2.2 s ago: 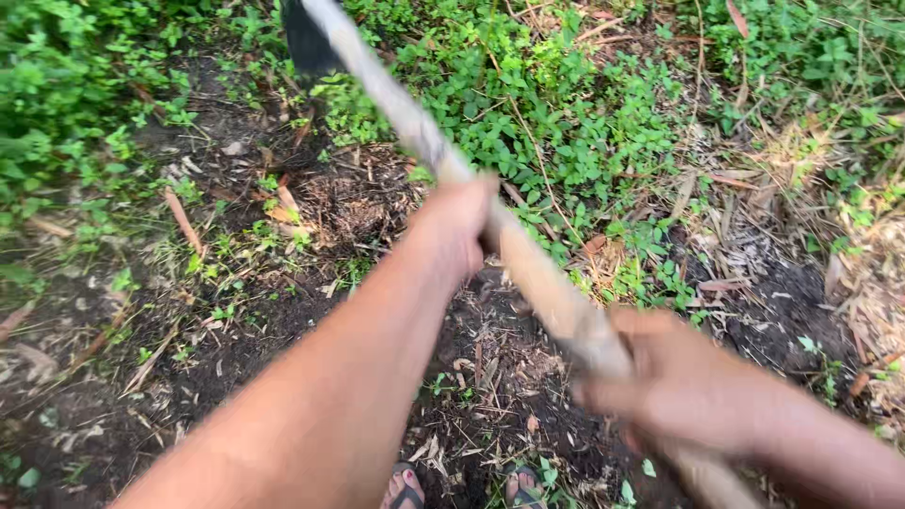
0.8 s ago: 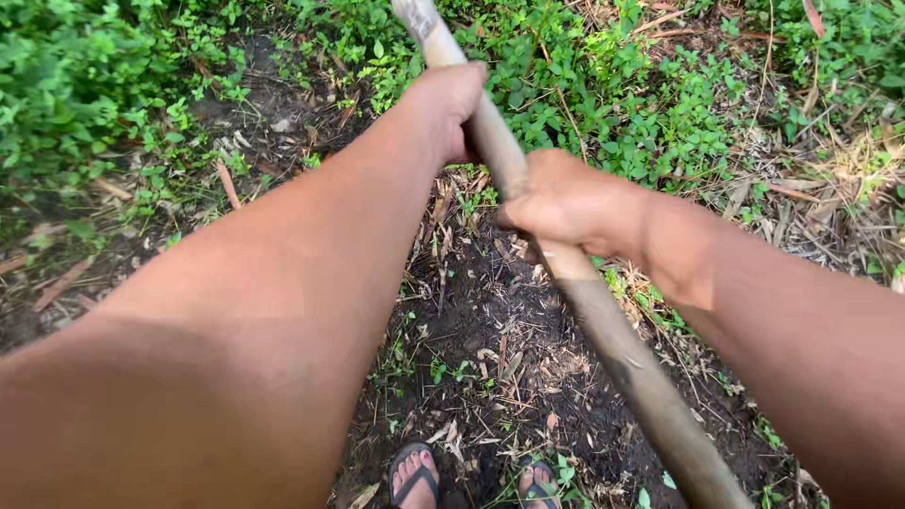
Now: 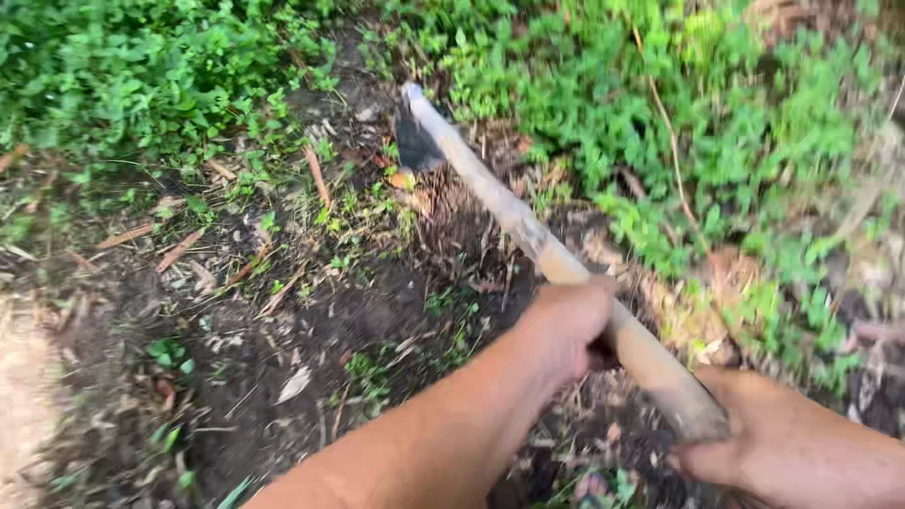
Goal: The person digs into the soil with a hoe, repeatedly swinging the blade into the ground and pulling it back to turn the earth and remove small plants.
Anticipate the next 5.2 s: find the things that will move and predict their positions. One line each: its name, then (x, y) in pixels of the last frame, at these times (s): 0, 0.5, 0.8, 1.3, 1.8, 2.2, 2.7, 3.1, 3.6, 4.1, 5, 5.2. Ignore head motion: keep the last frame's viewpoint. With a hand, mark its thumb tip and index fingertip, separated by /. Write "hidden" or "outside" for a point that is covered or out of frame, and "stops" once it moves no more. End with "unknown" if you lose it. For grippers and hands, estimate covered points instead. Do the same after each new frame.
hoe with wooden handle: (554, 262) (515, 254) (558, 350) (632, 99) (651, 368) (680, 284) (683, 207) (714, 423) (806, 124) (660, 365) (726, 201) (687, 376)
left hand: (610, 283)/(609, 297) (560, 257)/(569, 279) (619, 380)/(632, 396) (685, 138)/(668, 159) (713, 421)/(710, 437) (732, 312)/(724, 314) (709, 226)/(698, 263) (783, 490)/(765, 497) (860, 176)/(830, 196) (702, 409)/(699, 432) (752, 225)/(732, 267) (746, 416)/(734, 448)
right hand: (662, 439)/(674, 409) (599, 387)/(604, 375) outside (690, 289)/(705, 277) outside outside/(796, 487) (708, 372)/(724, 354) outside (839, 359)/(855, 343) outside (742, 382)/(755, 388) outside

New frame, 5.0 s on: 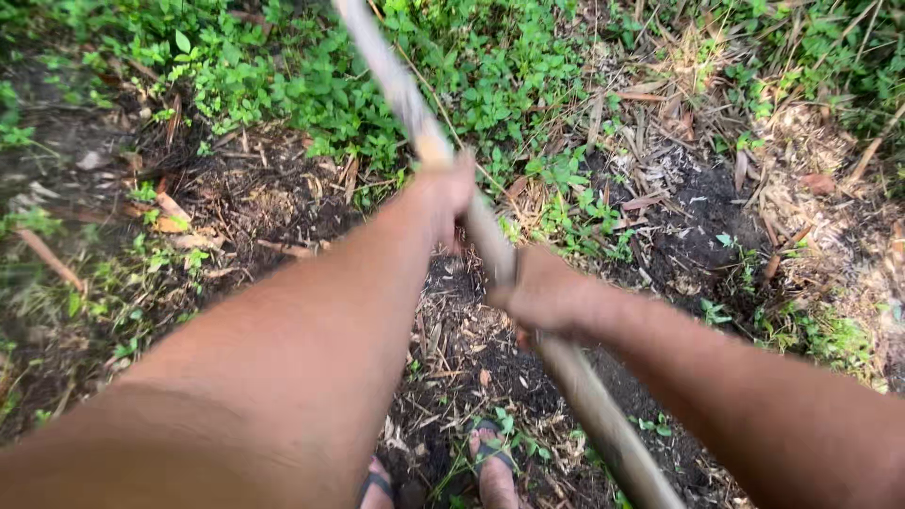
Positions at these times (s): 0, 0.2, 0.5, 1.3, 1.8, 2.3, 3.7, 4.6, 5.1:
hoe with wooden handle: (431, 147) (473, 314) (517, 325) (422, 289) (411, 271) (419, 276) (253, 77) (249, 237) (250, 348)
left hand: (468, 160)/(475, 202) (530, 325)/(534, 354) (570, 351)/(567, 357) (462, 284)/(473, 315) (455, 279)/(465, 307) (465, 288)/(473, 309) (324, 95)/(335, 113) (317, 222)/(329, 225) (314, 321)/(346, 328)
right hand: (492, 307)/(509, 306) (552, 465)/(564, 456) outside/(620, 473) (496, 404)/(513, 394) (465, 372)/(482, 363) (477, 385)/(478, 356) (359, 241)/(369, 218) (380, 399)/(395, 357) (391, 431)/(394, 394)

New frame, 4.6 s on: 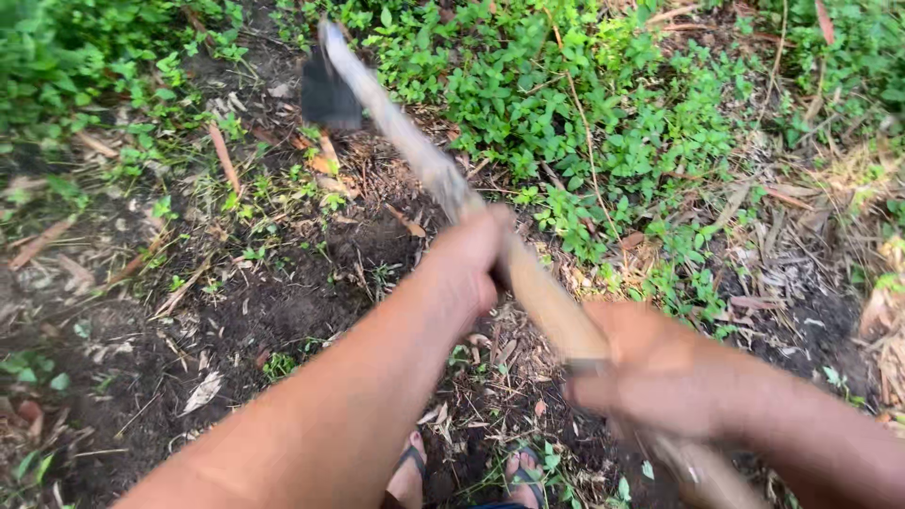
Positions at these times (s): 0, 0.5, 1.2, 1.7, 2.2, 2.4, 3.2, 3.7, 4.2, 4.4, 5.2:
hoe with wooden handle: (468, 208) (410, 299) (483, 182) (557, 332) (456, 158) (436, 198) (500, 180) (504, 177) (435, 151) (478, 175) (365, 155)
left hand: (510, 215)/(512, 220) (457, 297)/(476, 314) (514, 191)/(516, 207) (598, 351)/(596, 366) (504, 187)/(502, 203) (478, 214)/(482, 226) (522, 202)/(531, 228) (532, 198)/(539, 219) (479, 171)/(486, 184) (396, 167)/(406, 175) (336, 189)/(346, 195)
right hand: (563, 392)/(571, 360) (532, 423)/(533, 392) (545, 331)/(561, 314) outside/(638, 480) (528, 283)/(538, 265) (497, 313)/(488, 296) (534, 262)/(531, 274) (522, 242)/(523, 257) (476, 193)/(483, 208) (499, 209)/(509, 222) (458, 259)/(473, 220)

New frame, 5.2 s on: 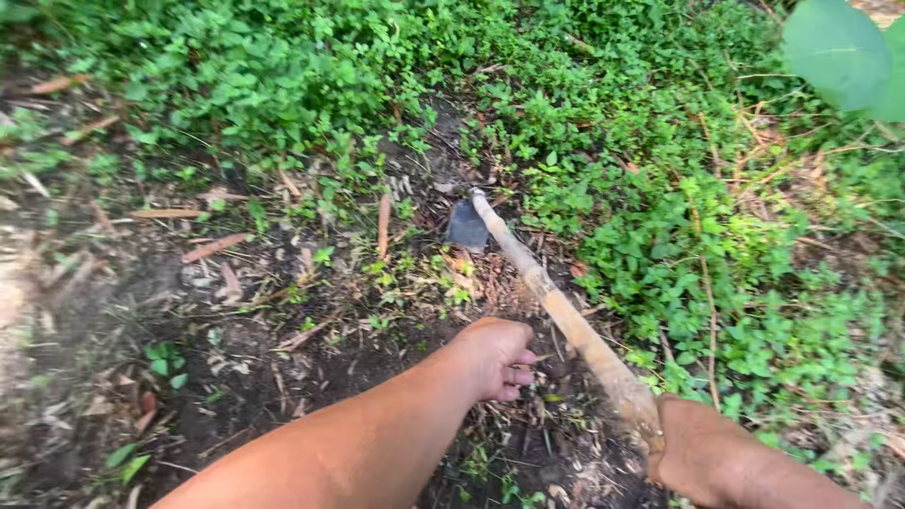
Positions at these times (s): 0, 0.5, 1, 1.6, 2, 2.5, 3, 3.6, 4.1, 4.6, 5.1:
hoe with wooden handle: (564, 317) (540, 275) (548, 305) (582, 341) (620, 394) (619, 377) (572, 227) (561, 458) (569, 242) (535, 465) (664, 252)
left hand: (527, 336)/(525, 338) (491, 244)/(492, 252) (540, 276)/(536, 279) (586, 367)/(583, 365) (625, 423)/(610, 427) (656, 395)/(645, 402) (597, 285)/(592, 298) (601, 479)/(594, 482) (580, 269)/(571, 276) (577, 492)/(570, 501) (692, 319)/(679, 313)
right hand: (645, 465)/(657, 422) (605, 356)/(625, 338) (579, 376)/(583, 378) (620, 448)/(625, 448) outside outside (580, 301)/(583, 304) outside (600, 417)/(612, 377) outside (706, 410)/(705, 380)

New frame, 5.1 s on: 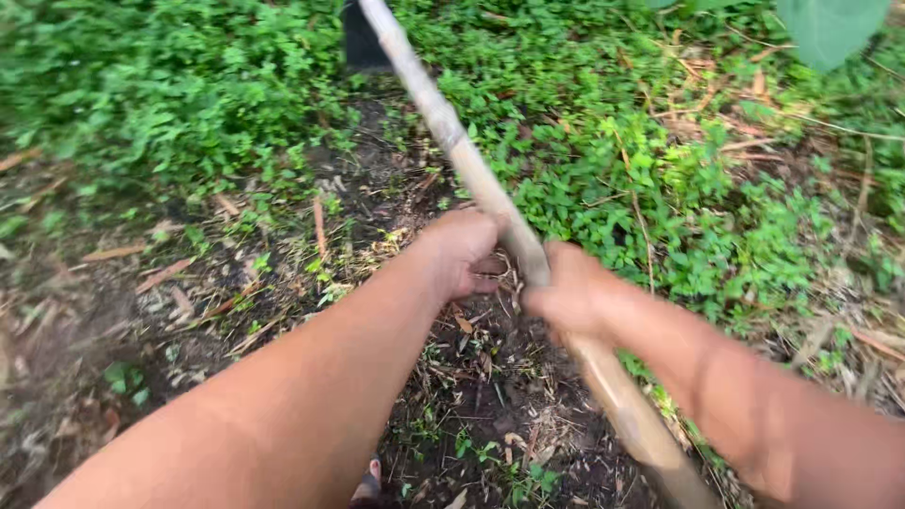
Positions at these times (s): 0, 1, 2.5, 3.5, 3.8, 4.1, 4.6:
hoe with wooden handle: (471, 167) (454, 423) (427, 270) (440, 338) (404, 159) (409, 321) (439, 414)
left hand: (511, 222)/(515, 223) (493, 432)/(497, 439) (459, 272)/(464, 282) (491, 357)/(491, 357) (447, 167)/(453, 184) (462, 336)/(463, 360) (485, 452)/(488, 445)
right hand: (532, 299)/(539, 275) outside outside/(503, 457) outside (404, 328)/(444, 291) (435, 468)/(458, 432) outside

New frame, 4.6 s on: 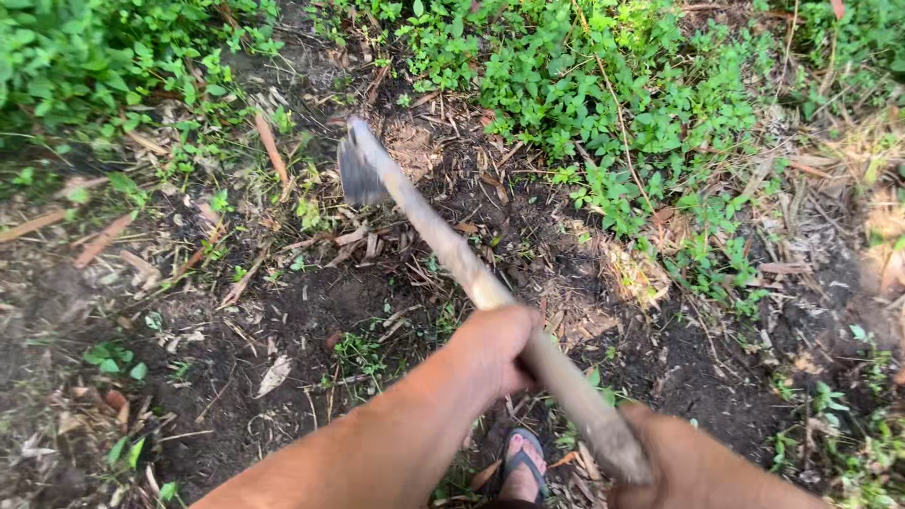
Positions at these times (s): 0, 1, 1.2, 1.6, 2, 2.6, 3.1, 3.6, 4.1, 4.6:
hoe with wooden handle: (489, 294) (510, 320) (503, 237) (389, 87) (471, 329) (372, 63) (496, 358) (454, 127) (558, 358) (414, 121)
left hand: (544, 314)/(540, 310) (557, 342)/(556, 348) (545, 247)/(541, 250) (433, 109)/(435, 133) (511, 327)/(512, 339) (424, 75)/(422, 91) (546, 345)/(547, 358) (500, 147)/(501, 171) (612, 372)/(606, 373) (464, 133)/(459, 142)
right hand: (625, 468)/(611, 438) (647, 484)/(636, 469) (645, 465)/(627, 414) (467, 251)/(483, 215) (614, 467)/(610, 460) (483, 270)/(494, 237) (634, 481)/(624, 438) (572, 271)/(573, 251) outside/(717, 468) (546, 298)/(550, 270)

